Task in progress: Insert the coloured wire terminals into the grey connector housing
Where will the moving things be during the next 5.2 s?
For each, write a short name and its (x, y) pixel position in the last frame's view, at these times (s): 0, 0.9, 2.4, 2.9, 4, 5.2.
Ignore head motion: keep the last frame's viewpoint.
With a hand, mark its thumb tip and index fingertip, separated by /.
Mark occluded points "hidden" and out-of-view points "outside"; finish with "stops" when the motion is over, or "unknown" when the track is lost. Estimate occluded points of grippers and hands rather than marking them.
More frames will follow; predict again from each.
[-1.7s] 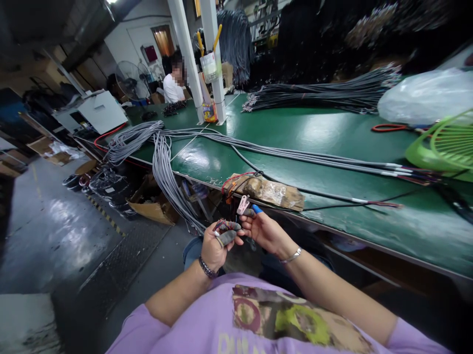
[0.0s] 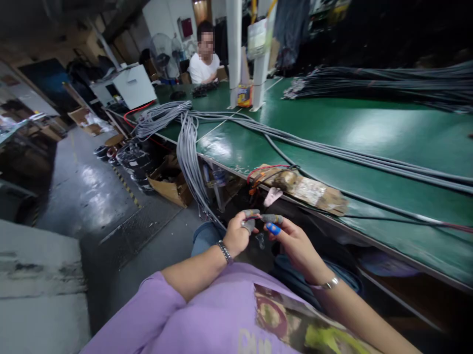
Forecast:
grey cable with coloured wire ends: (255, 223) (261, 252) (257, 226) stops
left hand: (256, 221)/(259, 212) (275, 260)/(266, 257) (264, 227)/(260, 232) (273, 232)/(264, 236) (269, 230)/(262, 232) (266, 229)/(260, 233)
right hand: (267, 225)/(264, 222) (258, 245)/(266, 248) (269, 223)/(267, 224) (266, 223)/(269, 227) (263, 221)/(264, 224) (265, 224)/(262, 220)

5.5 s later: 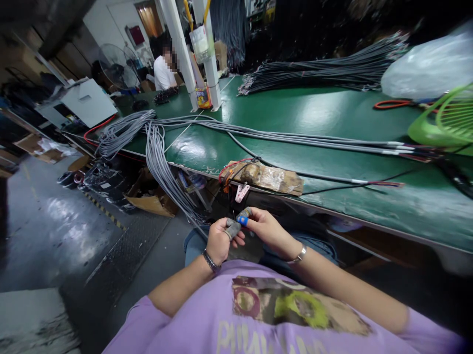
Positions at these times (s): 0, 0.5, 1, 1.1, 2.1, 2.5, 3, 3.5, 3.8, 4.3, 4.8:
grey cable with coloured wire ends: (234, 224) (236, 226) (237, 221) (237, 217) (237, 212) stops
left hand: (241, 223)/(238, 230) (246, 227)/(242, 232) (238, 219)/(236, 225) (238, 216)/(236, 223) (240, 211)/(235, 217) stops
right hand: (238, 219)/(242, 222) (238, 218)/(243, 222) (254, 198)/(252, 207) (254, 191)/(247, 200) (253, 181)/(239, 195) (246, 188)/(241, 197) (249, 184)/(240, 196) (248, 181)/(239, 193) (252, 181)/(240, 193) (245, 187)/(239, 193) (245, 184)/(239, 196)

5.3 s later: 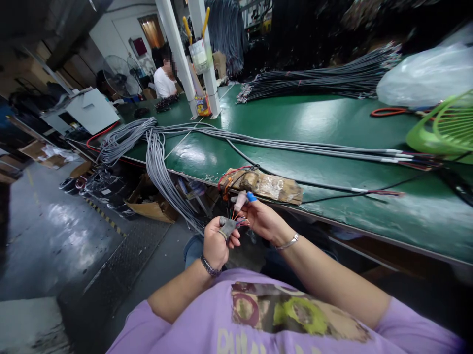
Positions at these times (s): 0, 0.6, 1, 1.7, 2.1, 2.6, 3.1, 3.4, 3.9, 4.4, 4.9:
grey cable with coloured wire ends: (234, 221) (232, 217) (232, 221) (236, 230) (238, 232) (232, 228) (232, 229) (228, 227) (232, 218) (236, 218) (234, 223)
left hand: (234, 221)/(232, 228) (233, 216)/(231, 220) (233, 220)/(232, 225) (241, 228)/(236, 234) (250, 236)/(245, 241) (238, 227)/(235, 233) (238, 228)/(235, 234) (231, 224)/(230, 230) (235, 217)/(234, 225) (241, 218)/(238, 225) (239, 221)/(237, 229)
right hand: (246, 194)/(239, 203) (243, 194)/(239, 200) (245, 196)/(237, 208) (246, 216)/(244, 223) (238, 230)/(242, 230) (244, 218)/(244, 224) (236, 224)/(241, 228) (238, 222)/(242, 226) (248, 193)/(240, 203) (247, 191)/(236, 203) (245, 195)/(240, 203)

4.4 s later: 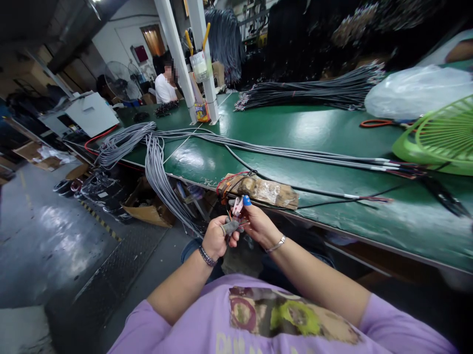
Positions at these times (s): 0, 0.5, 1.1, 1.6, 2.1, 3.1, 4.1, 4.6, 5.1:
left hand: (239, 222)/(236, 229) (236, 225)/(235, 233) (238, 219)/(235, 228) (236, 221)/(234, 230) (230, 218)/(231, 225) (234, 225)/(233, 232) (232, 224)/(232, 229) (238, 222)/(237, 229) (232, 224)/(232, 230)
right hand: (244, 195)/(234, 208) (242, 199)/(237, 207) (243, 197)/(236, 208) (246, 197)/(238, 208) (244, 201)/(239, 210) (241, 222)/(239, 225) (247, 198)/(237, 210) (243, 195)/(237, 208) (244, 199)/(237, 206)

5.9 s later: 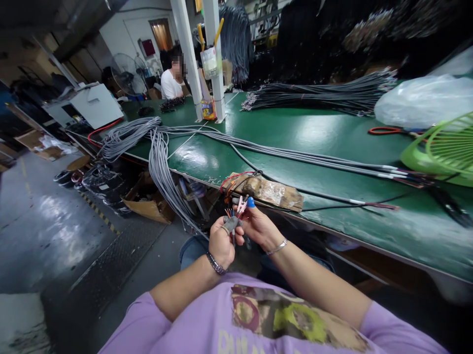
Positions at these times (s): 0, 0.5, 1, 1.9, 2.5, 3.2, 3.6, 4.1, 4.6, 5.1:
grey cable with coloured wire ends: (231, 218) (231, 221) (237, 233) (233, 229) (231, 220) (233, 219) (228, 218) (228, 214) (228, 216) (229, 220)
left hand: (236, 218)/(235, 221) (236, 219)/(237, 225) (248, 234)/(242, 239) (240, 227)/(238, 234) (236, 220)/(237, 224) (239, 219)/(239, 224) (232, 218)/(233, 223) (232, 213)/(231, 219) (234, 214)/(232, 220) (235, 219)/(235, 224)
right hand: (249, 197)/(233, 206) (253, 199)/(235, 211) (241, 228)/(243, 231) (239, 225)/(241, 228) (245, 200)/(240, 210) (251, 195)/(241, 207) (246, 200)/(242, 206) (244, 199)/(240, 205) (244, 201)/(243, 205) (249, 200)/(244, 207)

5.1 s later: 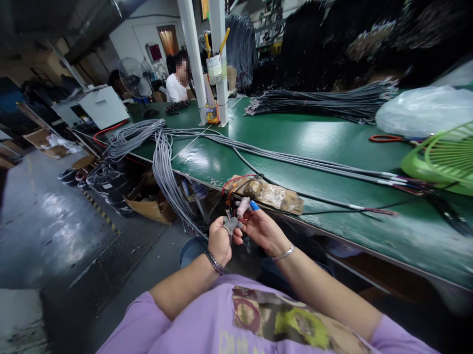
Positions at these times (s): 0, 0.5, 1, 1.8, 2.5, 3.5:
grey cable with coloured wire ends: (231, 220) (231, 224) (230, 224) (234, 230) (233, 221) (218, 234)
left hand: (236, 220)/(236, 225) (235, 223)/(233, 229) (233, 223)/(233, 228) (239, 233)/(238, 231) (239, 222)/(236, 219) (230, 237)/(228, 232)
right hand: (250, 202)/(245, 209) (242, 225)/(245, 228) (242, 227)/(241, 223) (242, 224)/(244, 227) (247, 197)/(241, 207) (297, 195)/(289, 208)

